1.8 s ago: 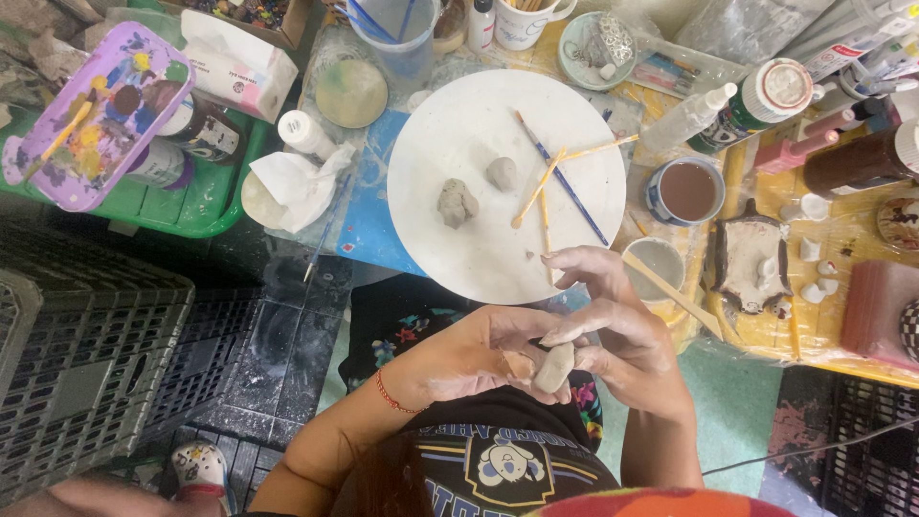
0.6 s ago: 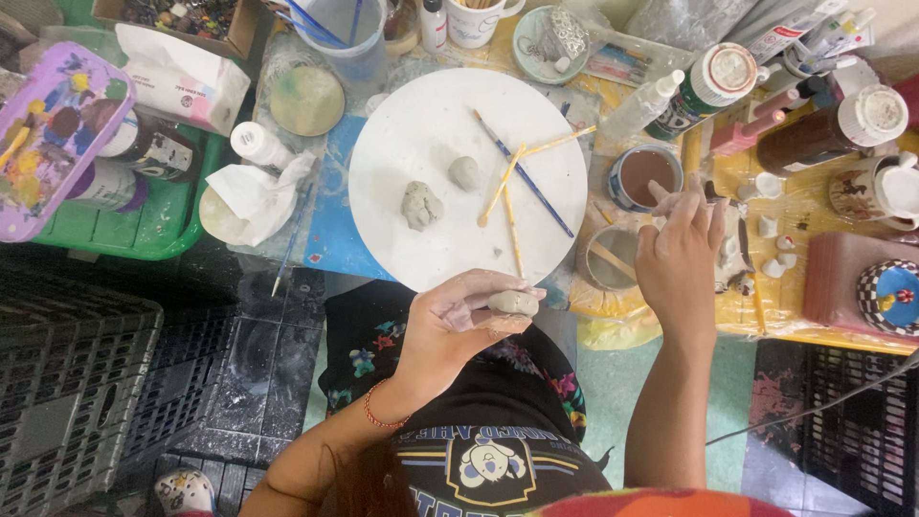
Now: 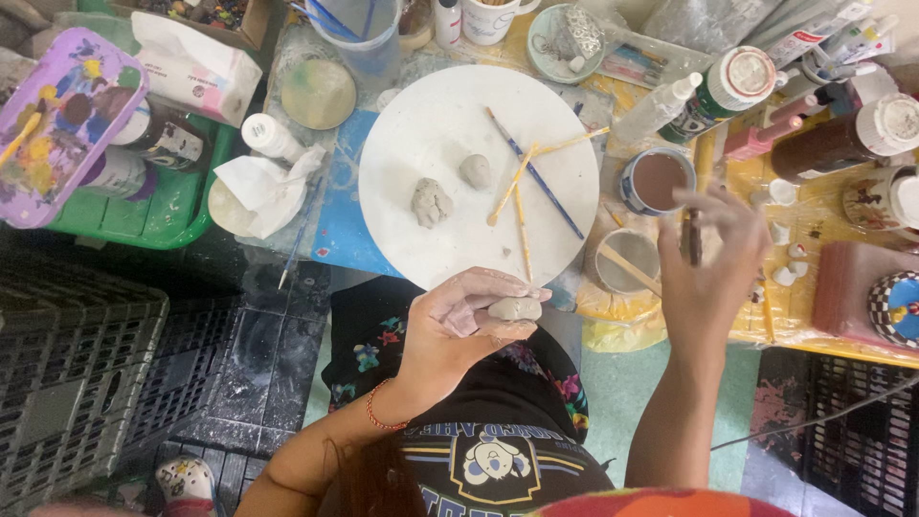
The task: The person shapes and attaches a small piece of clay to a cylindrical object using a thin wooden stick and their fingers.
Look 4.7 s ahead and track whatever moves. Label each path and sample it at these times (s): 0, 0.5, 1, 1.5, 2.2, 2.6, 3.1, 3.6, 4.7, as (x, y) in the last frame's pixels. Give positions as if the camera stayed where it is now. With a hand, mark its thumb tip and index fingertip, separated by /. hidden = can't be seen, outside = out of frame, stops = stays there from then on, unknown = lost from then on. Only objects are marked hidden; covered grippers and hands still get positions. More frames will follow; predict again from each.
small curved gray clay piece: (515, 309) (511, 327) (500, 328) (497, 327) (499, 305) (502, 302) (511, 297) (503, 297) (527, 343)
left hand: (520, 333)/(523, 291) (527, 348)/(511, 317) (519, 341)/(503, 312) (514, 342)/(498, 314) (510, 326)/(499, 279) (513, 328)/(479, 253) (513, 328)/(466, 241) (510, 330)/(460, 247) (518, 363)/(480, 256)
right hand: (668, 223)/(689, 221) (578, 389)/(603, 375) (547, 400)/(564, 350) (532, 403)/(550, 337) (531, 384)/(566, 362) (522, 376)/(559, 369) (537, 376)/(561, 352) (522, 367)/(559, 365) (541, 374)/(615, 353)

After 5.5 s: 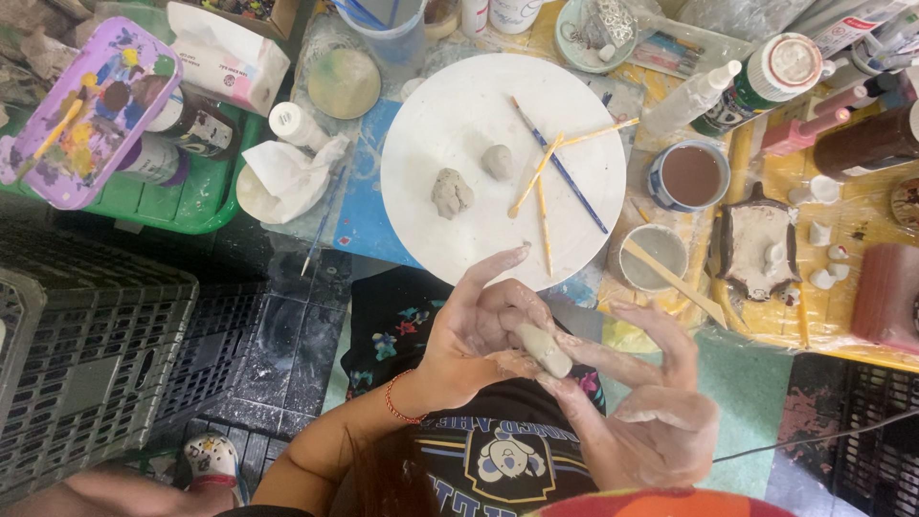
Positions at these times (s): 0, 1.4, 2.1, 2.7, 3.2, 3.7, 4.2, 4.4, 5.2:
small curved gray clay piece: (543, 349) (558, 356) (561, 368) (560, 364) (556, 359) (536, 271) (537, 223) (519, 183) (516, 250)
left hand: (532, 367)/(522, 247) (531, 375)/(563, 320) (534, 395)/(564, 332) (538, 384)/(564, 330) (540, 379)/(559, 334) (536, 295)/(538, 255) (539, 244)/(532, 203) (526, 201)/(518, 160) (523, 279)/(515, 231)
right hand: (547, 380)/(630, 376) (616, 352)/(631, 342) (583, 364)/(602, 347) (580, 359)/(602, 343) (581, 356)/(602, 342) (583, 282)/(575, 300) (618, 52)/(626, 53) (589, 41)/(604, 39) (667, 109)/(656, 135)

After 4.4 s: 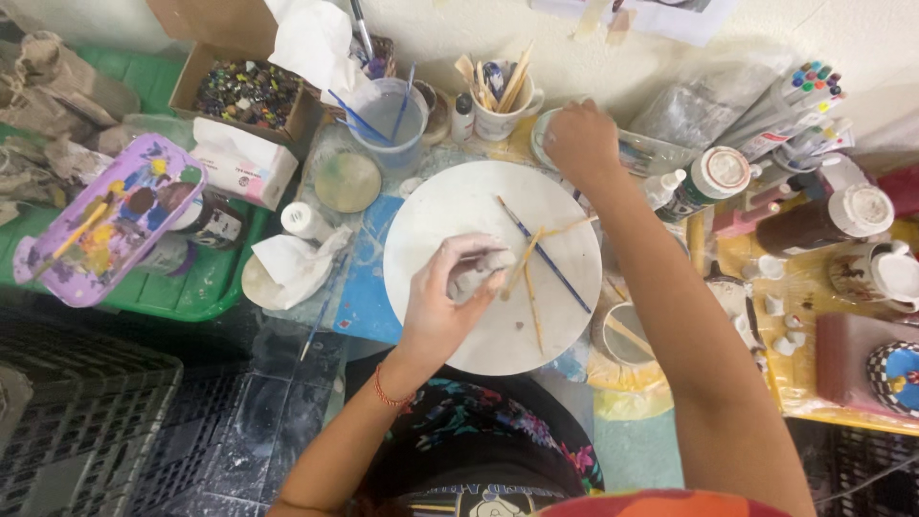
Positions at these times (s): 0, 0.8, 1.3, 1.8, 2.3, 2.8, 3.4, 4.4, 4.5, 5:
small curved gray clay piece: (495, 261) (496, 322) (514, 379) (519, 391) (517, 414) (522, 418) (524, 411) (528, 398) stops
metal key ring with chain: hidden (593, 222) (616, 315) (607, 351) (585, 369) (576, 383) (558, 378) (556, 389) (556, 390) (566, 392)
left hand: (502, 276)/(493, 241) (503, 350)/(494, 305) (510, 409)/(506, 346) (510, 421)/(515, 357) (493, 430)/(522, 374) (496, 437)/(524, 377) (505, 436)/(520, 373) (517, 433)/(518, 361) stops
right hand: (548, 132)/(560, 131) (615, 204)/(608, 224) (648, 288)/(606, 295) (630, 341)/(626, 345) (615, 362)/(617, 371) (598, 379)/(605, 382) (568, 392)/(612, 358) (574, 399)/(626, 377) (571, 395)/(668, 403) (578, 402)/(602, 362)

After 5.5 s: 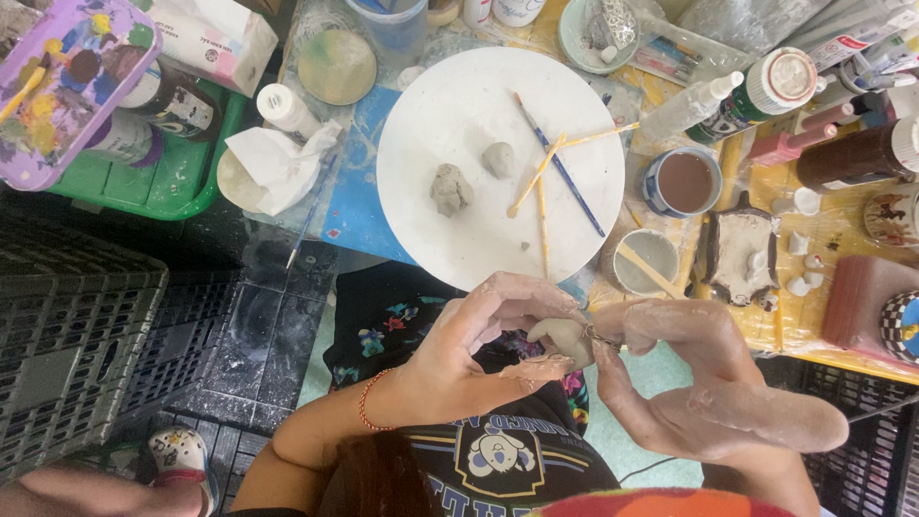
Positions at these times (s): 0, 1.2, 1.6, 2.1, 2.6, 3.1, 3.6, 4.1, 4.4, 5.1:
small curved gray clay piece: (563, 340) (563, 350) (560, 345) (548, 301) (562, 313) (563, 312) (528, 268) (503, 243) (504, 239) (507, 228)
metal key ring with chain: (603, 340) (629, 335) (614, 322) (598, 307) (584, 295) stops
tiny metal eye pin: hidden (591, 307) (586, 303) (581, 298) (585, 309) (588, 307) (596, 301) (580, 294) (575, 296) (567, 312)
left hand: (552, 375)/(557, 299) (544, 375)/(565, 311) (537, 368)/(564, 298) (539, 318)/(550, 265) (551, 333)/(563, 277) (548, 330)/(562, 270) (527, 290)/(522, 237) (519, 258)/(512, 202) (516, 276)/(512, 231) (556, 317)/(555, 297)
right hand: (603, 355)/(647, 326) (648, 300)/(642, 285) (619, 325)/(624, 308) (591, 301)/(606, 279) (592, 321)/(604, 294) (593, 322)/(603, 296) (608, 310)/(618, 293) (586, 302)/(596, 287) (578, 305)/(588, 293) (569, 322)/(586, 303)

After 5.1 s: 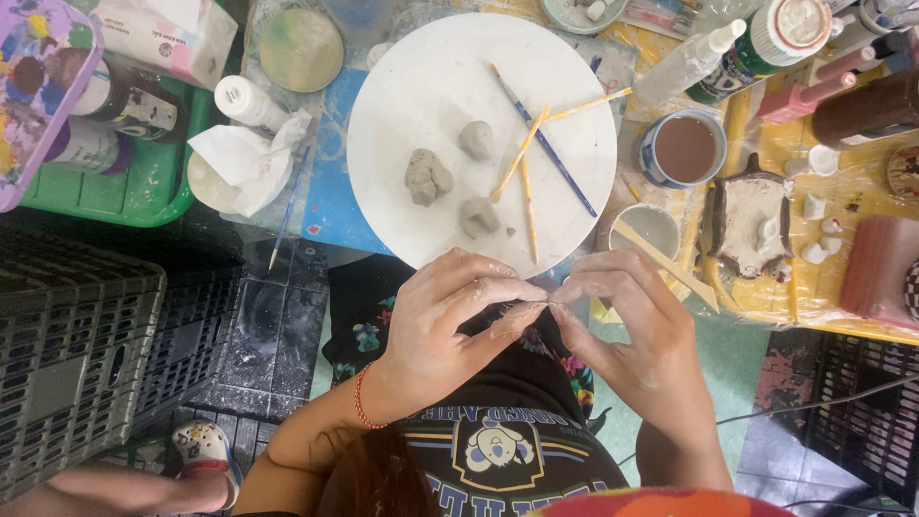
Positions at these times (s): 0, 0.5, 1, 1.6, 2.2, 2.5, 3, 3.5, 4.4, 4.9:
metal key ring with chain: (572, 280) (572, 280) (572, 280) (572, 280) (572, 280) (572, 280) (572, 280) (574, 290) (662, 302) (659, 296)
tiny metal eye pin: (549, 302) (553, 305) (560, 307) (562, 308) (561, 310) (561, 308) (555, 305) (554, 284) (575, 289) (580, 292)
left hand: (537, 308)/(531, 288) (535, 316)/(541, 295) (544, 321)/(550, 300) (535, 318)/(544, 303) (543, 322)/(515, 268) (546, 321)/(504, 271) (539, 312)/(495, 269) (532, 301)/(500, 248) (557, 302)/(507, 257) (564, 309)/(517, 254)
right hand: (555, 310)/(570, 291) (555, 313)/(578, 297) (563, 313)/(580, 301) (570, 315)/(589, 300) (563, 317)/(585, 299) (566, 319)/(586, 301) (581, 302)/(596, 286) (565, 296)/(579, 288) (640, 302)/(634, 297) (656, 294)/(642, 287)

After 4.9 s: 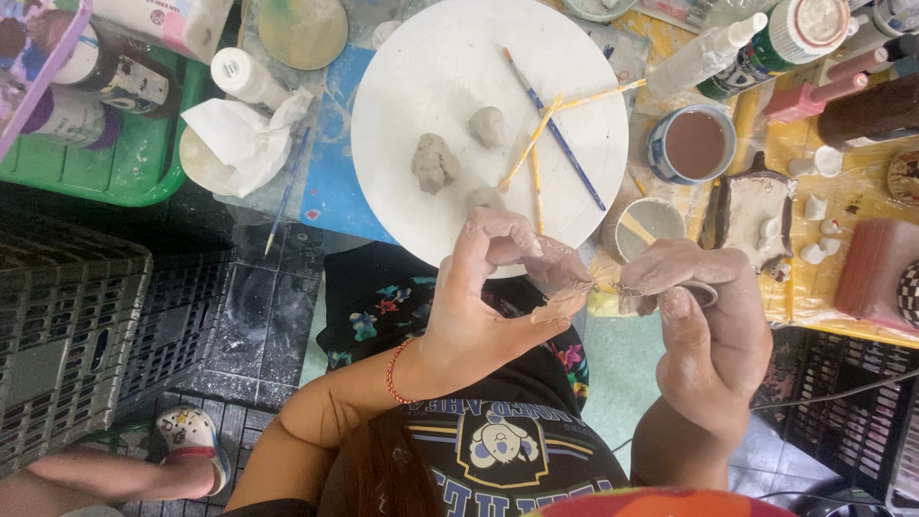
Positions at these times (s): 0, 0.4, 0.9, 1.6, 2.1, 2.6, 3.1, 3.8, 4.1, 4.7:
metal key ring with chain: (689, 293) (671, 293) (661, 293) (661, 299) (657, 287) (652, 290) (646, 296) (642, 288) (639, 285) (609, 284)
right hand: (672, 290)/(657, 282) (659, 294)/(647, 283) (643, 288)/(642, 269) (649, 296)/(648, 283) (646, 285)/(648, 273) (644, 286)/(654, 275) (639, 299)/(649, 287) (640, 289)/(649, 279) (641, 289)/(652, 277) (635, 296)/(652, 278)

